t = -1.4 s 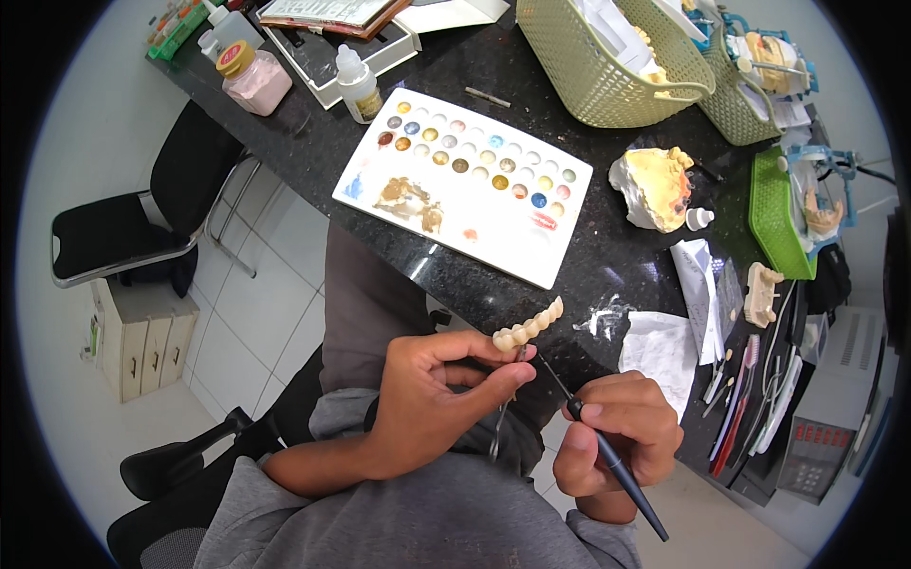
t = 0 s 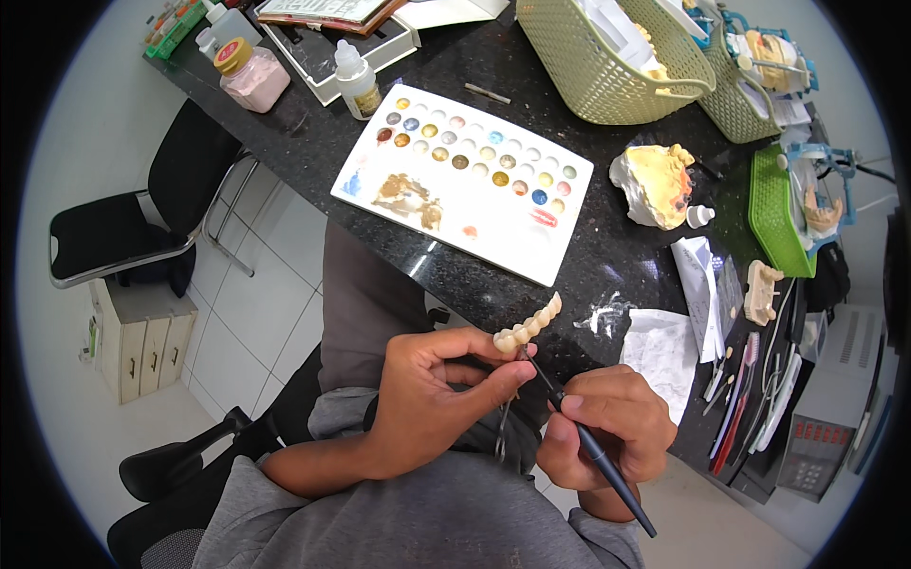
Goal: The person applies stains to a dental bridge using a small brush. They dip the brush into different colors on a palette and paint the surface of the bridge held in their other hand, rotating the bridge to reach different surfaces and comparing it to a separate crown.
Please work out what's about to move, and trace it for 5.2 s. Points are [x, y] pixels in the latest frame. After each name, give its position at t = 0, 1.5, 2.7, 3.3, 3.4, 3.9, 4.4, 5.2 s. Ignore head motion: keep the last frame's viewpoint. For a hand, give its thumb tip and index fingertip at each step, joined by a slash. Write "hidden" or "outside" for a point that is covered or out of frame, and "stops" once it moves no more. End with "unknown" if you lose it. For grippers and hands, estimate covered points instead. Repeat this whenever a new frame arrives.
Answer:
ivory dental bridge clamped in forceps: [530, 326] [529, 327] [526, 325] [524, 323] [522, 321] [528, 325] [527, 329] [467, 315]
small dark-handled paintbrush: [589, 441] [586, 443] [590, 440] [600, 444] [618, 435] [607, 447] [600, 443] [677, 363]
left hand: [517, 372]/[518, 355] [518, 371]/[517, 357] [523, 374]/[523, 355] [520, 372]/[522, 354] [518, 373]/[520, 355] [523, 370]/[524, 355] [522, 373]/[523, 358] [466, 353]/[470, 330]
right hand: [547, 409]/[571, 400] [545, 407]/[568, 398] [547, 403]/[574, 391] [562, 408]/[588, 393] [577, 403]/[604, 385] [565, 398]/[578, 381] [554, 396]/[568, 379] [623, 327]/[640, 296]

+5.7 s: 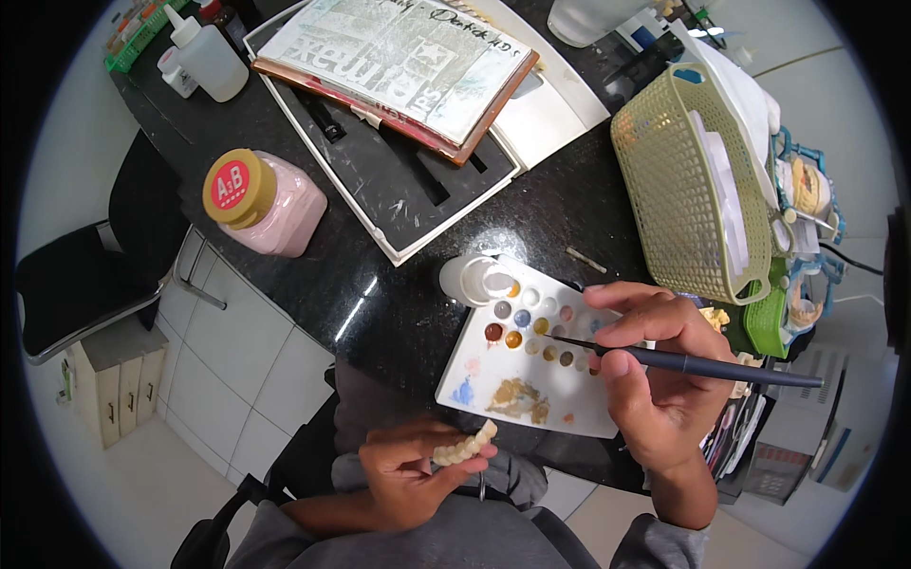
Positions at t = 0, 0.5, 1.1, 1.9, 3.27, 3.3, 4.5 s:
ivory dental bridge clamped in forceps: [465, 448] [469, 459] [473, 452] [462, 416] stops
small dark-handled paintbrush: [680, 363] [642, 358] [637, 363] [558, 501] [557, 502] [556, 502] [642, 471]
left hand: [483, 462]/[479, 437] [487, 469]/[480, 441] [487, 465]/[481, 438] [472, 447]/[473, 427] stops
right hand: [605, 356]/[609, 336] [558, 346]/[560, 329] [553, 354]/[557, 334] [516, 494]/[552, 485] [514, 487]/[543, 475] [514, 487]/[543, 475] [611, 466]/[638, 436]

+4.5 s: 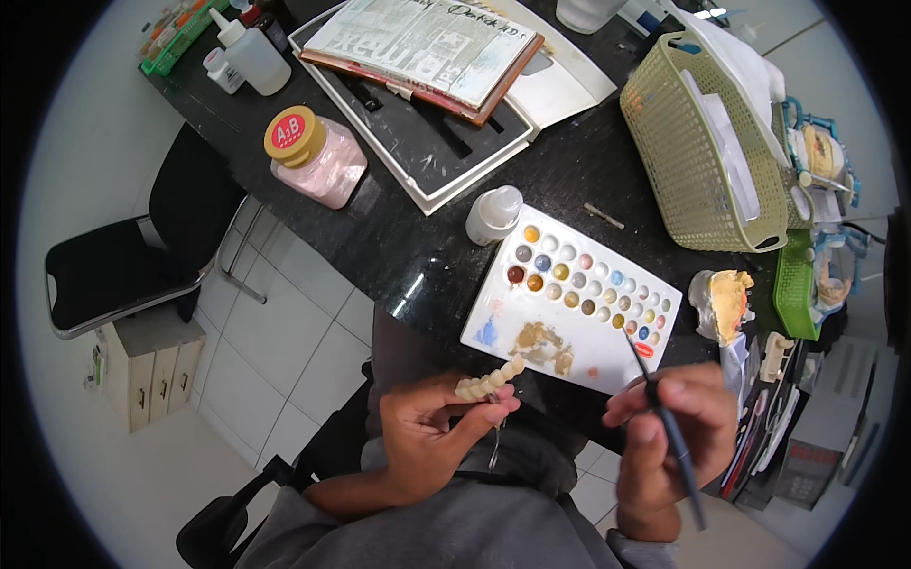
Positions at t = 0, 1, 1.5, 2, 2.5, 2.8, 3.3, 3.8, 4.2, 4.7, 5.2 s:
ivory dental bridge clamped in forceps: [491, 381] [501, 413] [501, 408] [484, 380] [484, 382] [485, 383] [485, 383] [483, 383] [481, 383] [490, 391] [501, 399]
small dark-handled paintbrush: [666, 424] [654, 301] [677, 327] [594, 461] [583, 460] [582, 458] [582, 458] [581, 459] [584, 471] [709, 329] [649, 338]
left hand: [500, 409]/[503, 388] [508, 426]/[507, 401] [507, 427]/[506, 402] [493, 409]/[495, 386] [492, 410]/[495, 388] [494, 410]/[497, 389] [493, 409]/[496, 388] [491, 410]/[494, 389] [490, 408]/[493, 386] [498, 414]/[502, 395] [502, 420]/[506, 400]
right hand: [634, 419]/[661, 385] [568, 297]/[572, 278] [608, 331]/[623, 302] [555, 451]/[589, 438] [543, 441]/[572, 431] [544, 440]/[572, 428] [542, 442]/[574, 433] [544, 440]/[575, 428] [548, 449]/[572, 437] [629, 320]/[641, 293] [564, 305]/[572, 286]

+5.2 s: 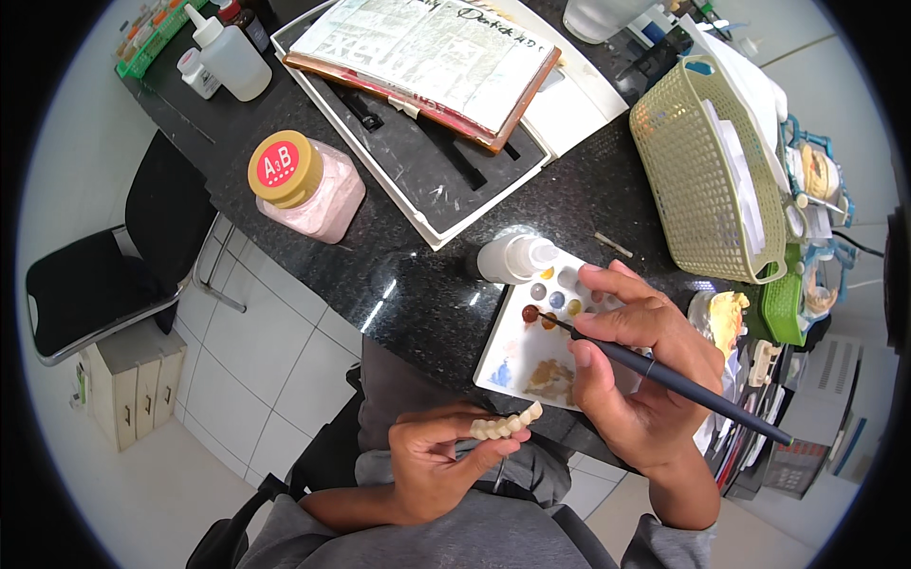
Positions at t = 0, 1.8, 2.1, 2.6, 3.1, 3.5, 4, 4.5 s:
ivory dental bridge clamped in forceps: [508, 424] hidden [490, 398] stops
small dark-handled paintbrush: [663, 374] [592, 486] [590, 484] [598, 480] [595, 481] [596, 479] [592, 491] [591, 491]
right hand: [579, 341]/[590, 324] [549, 466]/[582, 458] [545, 467]/[580, 457] [558, 462]/[591, 451] [557, 461]/[587, 452] [556, 462]/[589, 451] [561, 472]/[585, 465] [557, 471]/[583, 463]

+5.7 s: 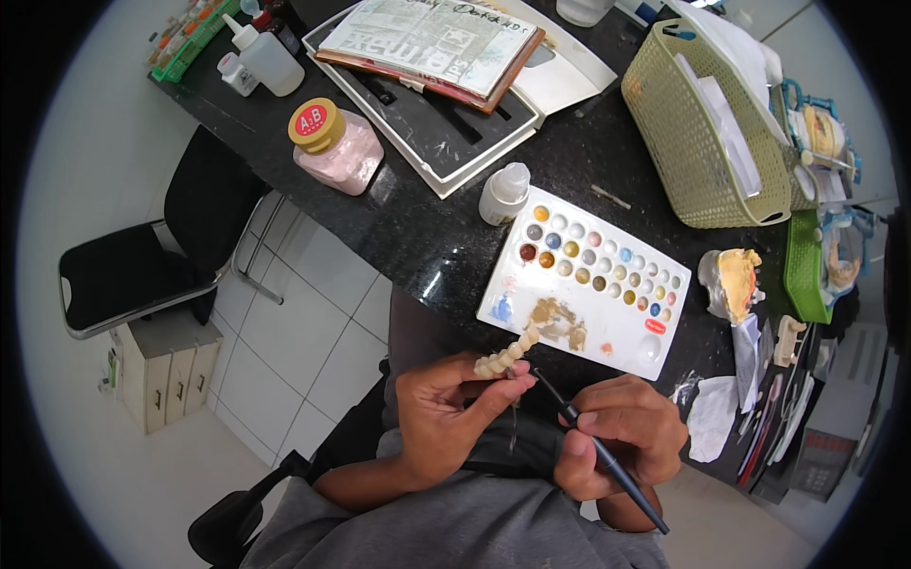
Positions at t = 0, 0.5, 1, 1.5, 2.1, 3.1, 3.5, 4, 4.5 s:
small dark-handled paintbrush: [595, 442] [583, 447] [584, 446] [584, 445] [580, 444] [579, 451] [580, 453] [591, 441] [590, 445]
right hand: [562, 424]/[587, 414] [545, 422]/[568, 409] [549, 420]/[570, 410] [549, 420]/[570, 409] [546, 420]/[568, 406] [546, 429]/[565, 417] [545, 425]/[561, 419] [555, 412]/[579, 403] [554, 415]/[578, 403]

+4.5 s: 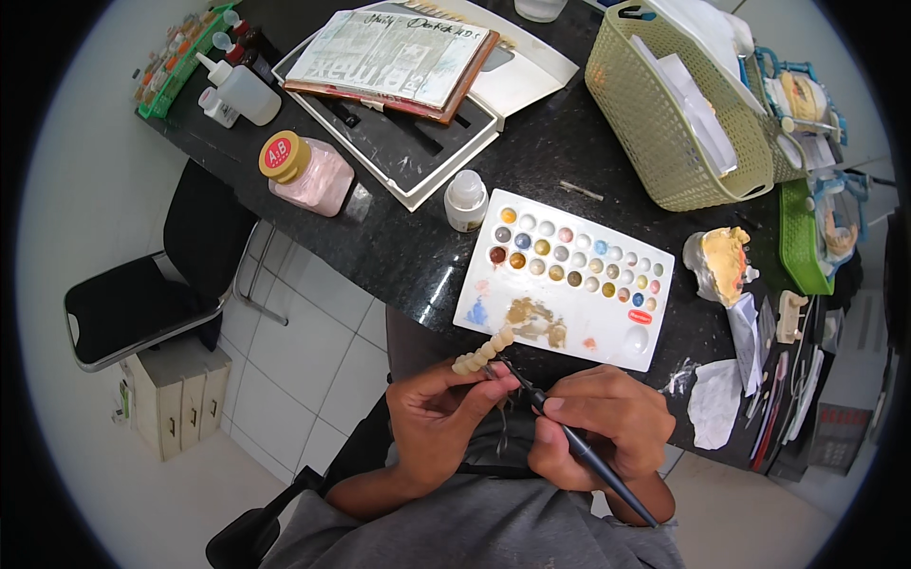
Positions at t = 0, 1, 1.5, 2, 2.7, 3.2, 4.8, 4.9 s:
ivory dental bridge clamped in forceps: [484, 353] [474, 349] [473, 344] [521, 362] [466, 374] [475, 400] [485, 404] [485, 402]
small dark-handled paintbrush: [575, 441] [583, 439] [633, 475] [728, 462] [726, 293] [667, 229] [646, 226] [649, 228]
left hand: [496, 387]/[498, 368] [490, 384]/[491, 366] [490, 375]/[489, 363] [544, 401]/[540, 382] [493, 404]/[493, 376] [496, 418]/[495, 386] [502, 420]/[502, 389] [501, 419]/[503, 387]
right hand: [538, 413]/[558, 400] [543, 408]/[561, 397] [603, 453]/[629, 449] [714, 438]/[721, 430] [671, 303]/[670, 284] [604, 248]/[601, 249] [597, 246]/[605, 245] [606, 243]/[614, 240]

